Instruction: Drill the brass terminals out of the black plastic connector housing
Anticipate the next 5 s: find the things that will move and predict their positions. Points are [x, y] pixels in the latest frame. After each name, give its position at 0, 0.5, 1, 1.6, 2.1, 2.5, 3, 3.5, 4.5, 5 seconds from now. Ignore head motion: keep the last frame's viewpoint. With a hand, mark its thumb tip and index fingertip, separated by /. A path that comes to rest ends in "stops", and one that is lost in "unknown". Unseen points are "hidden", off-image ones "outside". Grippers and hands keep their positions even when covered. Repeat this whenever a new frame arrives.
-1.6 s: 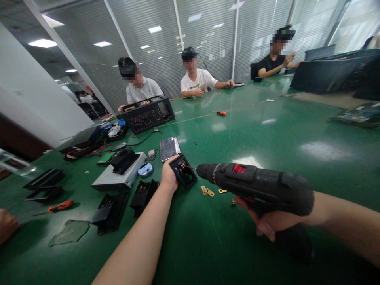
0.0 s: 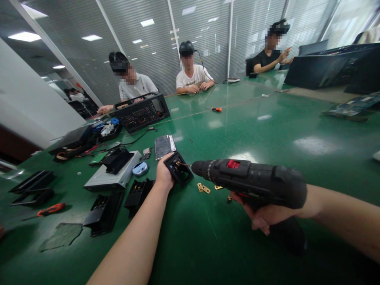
right hand: [263, 243]/[237, 202] [262, 241]/[236, 203] [264, 243]/[237, 203] [259, 237]/[236, 203] [264, 241]/[235, 200] [261, 240]/[237, 202] [263, 240]/[238, 202] [261, 239]/[237, 201] [265, 239]/[230, 198] [268, 242]/[236, 202]

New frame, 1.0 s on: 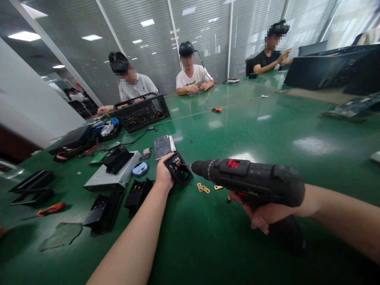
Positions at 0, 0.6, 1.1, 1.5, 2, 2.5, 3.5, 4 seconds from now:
right hand: [264, 243]/[237, 203] [258, 237]/[236, 203] [264, 241]/[235, 200] [260, 240]/[237, 203] [263, 240]/[238, 202] [260, 240]/[237, 202] [265, 239]/[230, 198] [268, 242]/[236, 203]

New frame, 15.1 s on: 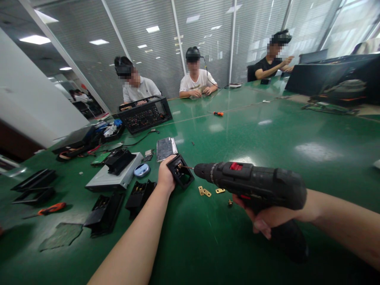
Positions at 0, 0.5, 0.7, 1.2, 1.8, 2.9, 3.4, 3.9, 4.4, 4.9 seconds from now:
right hand: [268, 244]/[236, 206] [274, 249]/[237, 206] [266, 244]/[237, 206] [269, 248]/[240, 208] [268, 246]/[239, 208] [257, 240]/[240, 209] [275, 250]/[242, 208] [272, 248]/[243, 207] [270, 248]/[242, 208] [267, 243]/[242, 210]

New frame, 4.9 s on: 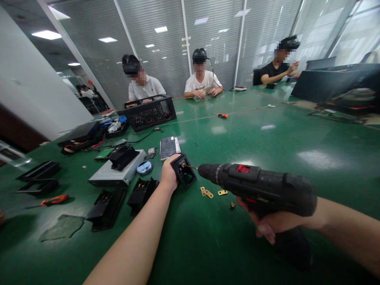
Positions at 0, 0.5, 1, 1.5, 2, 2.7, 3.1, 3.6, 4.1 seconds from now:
black and red cordless drill: [267, 189] [268, 190] [268, 190] [266, 189] [258, 191] [264, 192] stops
right hand: [270, 248]/[245, 213] [274, 253]/[242, 209] [278, 253]/[244, 210] [273, 249]/[244, 211] [265, 250]/[240, 211] [257, 242]/[240, 209] [267, 250]/[240, 209] [266, 247]/[241, 210] [267, 246]/[242, 211]

